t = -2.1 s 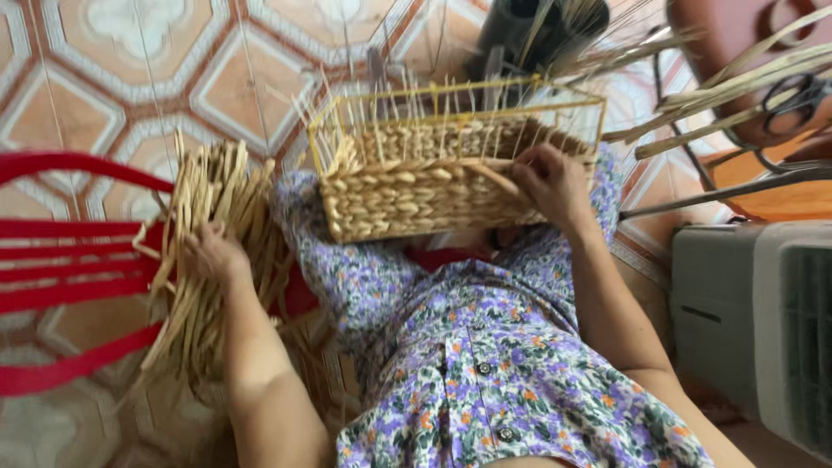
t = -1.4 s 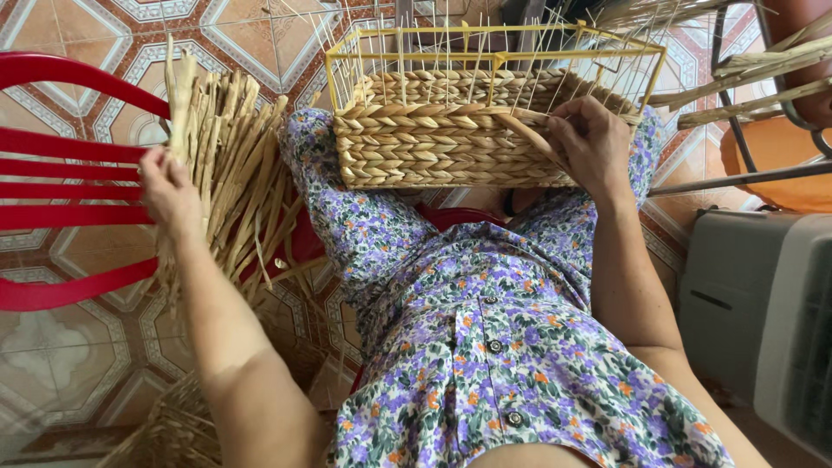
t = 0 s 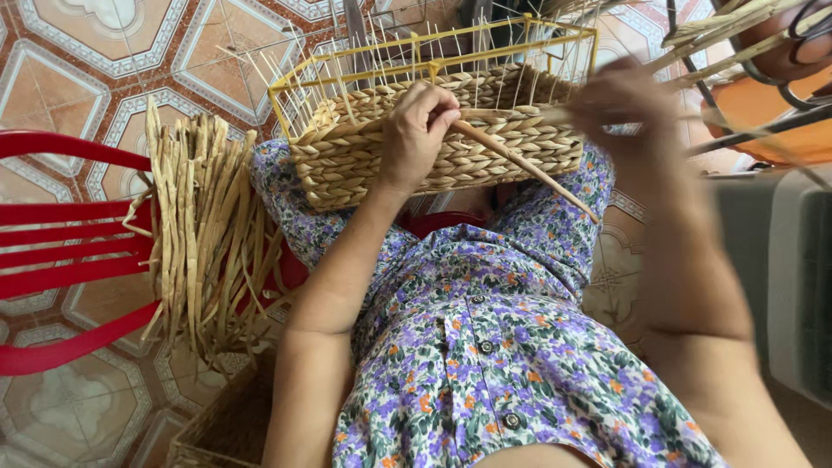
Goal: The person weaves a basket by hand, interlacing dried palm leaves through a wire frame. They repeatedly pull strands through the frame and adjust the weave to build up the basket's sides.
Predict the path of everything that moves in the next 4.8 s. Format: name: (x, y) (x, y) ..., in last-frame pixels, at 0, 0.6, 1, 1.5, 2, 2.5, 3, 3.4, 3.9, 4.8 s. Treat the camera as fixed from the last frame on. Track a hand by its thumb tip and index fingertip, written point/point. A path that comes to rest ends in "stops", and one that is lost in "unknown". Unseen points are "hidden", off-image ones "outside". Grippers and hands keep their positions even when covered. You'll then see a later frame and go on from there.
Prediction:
long pale dried leaf strand: (546, 116) (538, 111) (567, 115) (571, 129) (560, 189) (548, 195) (539, 173) (547, 157) (571, 78) (606, 103)
short brownish dried leaf strand: (526, 165) (513, 176) (517, 173) (517, 51) (499, 43) (530, 125) (546, 96) (549, 85) (525, 111) (518, 171)
left hand: (459, 110)/(451, 109) (455, 127)/(448, 127) (461, 95)/(453, 91) (470, 104)/(467, 107) (467, 105)/(468, 95) (479, 111)/(484, 109) (458, 95)/(458, 78) (476, 91)/(477, 74) (479, 93)/(473, 101) (486, 105)/(489, 107)
right hand: (557, 125)/(563, 113) (463, 118)/(464, 103) (491, 140)/(504, 125) (479, 115)/(480, 111) (489, 125)/(486, 126) (518, 120)/(535, 98) (496, 145)/(512, 120) (492, 134)/(499, 120) (490, 126)/(493, 110) (518, 117)/(513, 92)

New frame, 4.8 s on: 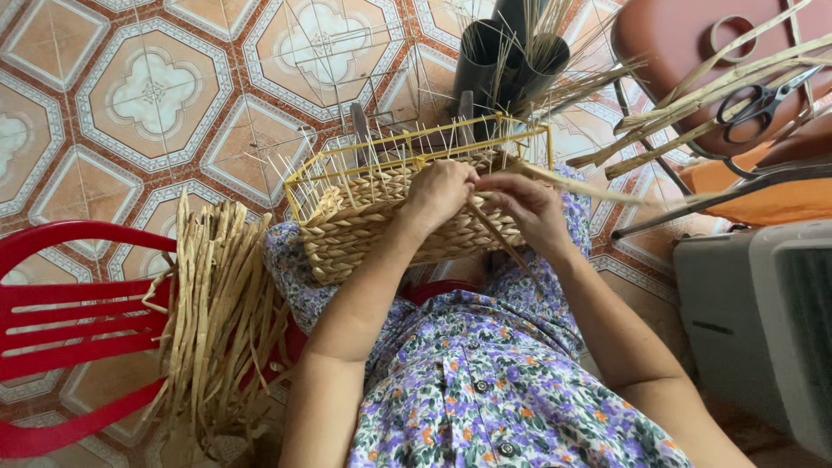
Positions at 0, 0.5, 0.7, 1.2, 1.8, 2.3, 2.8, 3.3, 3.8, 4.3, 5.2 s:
long pale dried leaf strand: (566, 183) (568, 215) (537, 192) (549, 201) (538, 226) (529, 238) (523, 225) (545, 138) (564, 127) (602, 161) (574, 167)
short brownish dried leaf strand: (501, 241) (498, 243) (496, 233) (505, 190) (514, 140) (518, 189) (521, 178) (517, 189) (518, 212) (523, 222) hidden
left hand: (470, 188)/(473, 189) (476, 189)/(482, 187) (463, 187)/(460, 176) (482, 193)/(482, 188) (475, 175)/(475, 173) (481, 182)/(487, 181) (485, 176)/(478, 169) (487, 169)/(486, 173) (491, 175)/(493, 174) (506, 182)/(511, 182) (506, 184)/(508, 181)
right hand: (495, 197)/(488, 178) (511, 199)/(526, 195) (523, 196)/(533, 181) (505, 198)/(510, 196) (489, 187)/(492, 181) (523, 189)/(538, 182) (508, 220)/(518, 214) (514, 178)/(506, 172) (527, 176)/(520, 179) (542, 192)/(559, 187) (540, 181)/(535, 166)

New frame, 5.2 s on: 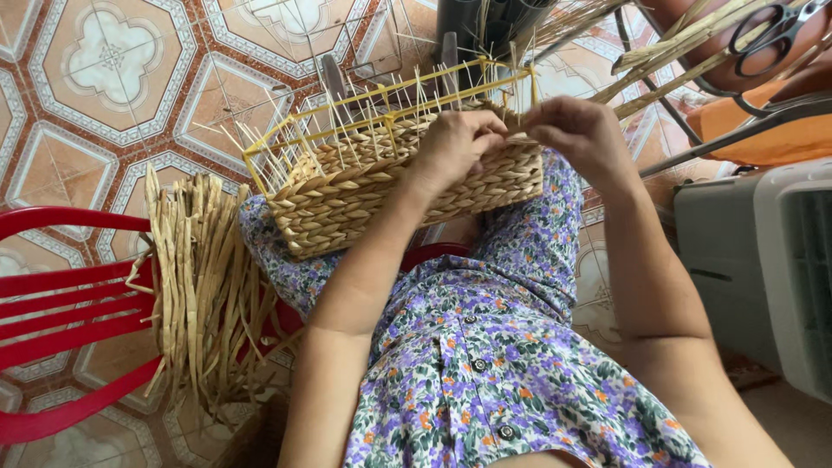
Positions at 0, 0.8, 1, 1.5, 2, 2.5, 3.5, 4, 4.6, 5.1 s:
woven basket with yellow wire frame: (397, 165) (395, 167) (395, 165) (395, 171) (399, 166) (395, 165) (394, 161) (397, 163) (404, 163) (417, 162)
long pale dried leaf strand: (572, 113) (545, 162) (547, 156) (535, 160) (579, 72) (574, 38) (559, 126) (572, 124) (554, 151) (566, 185)
short brownish dried leaf strand: hidden (523, 130) (526, 132) (532, 121) (536, 131) (531, 137) (522, 150) hidden hidden hidden
left hand: (496, 137)/(498, 134) (495, 132)/(502, 133) (505, 130)/(508, 132) (506, 122)/(499, 116) (522, 112)/(509, 117) (508, 119)/(511, 122) (503, 120)/(497, 108) (531, 119)/(524, 119) (543, 113)/(537, 117) (332, 155)/(332, 143)
right hand: (533, 132)/(527, 115) (534, 126)/(550, 112) (541, 127)/(556, 124) (533, 173)/(550, 164) (540, 124)/(536, 117) (540, 108)/(533, 110) (561, 138)/(569, 132) (539, 99)/(549, 84) (556, 114)/(558, 107) (559, 130)/(561, 114)

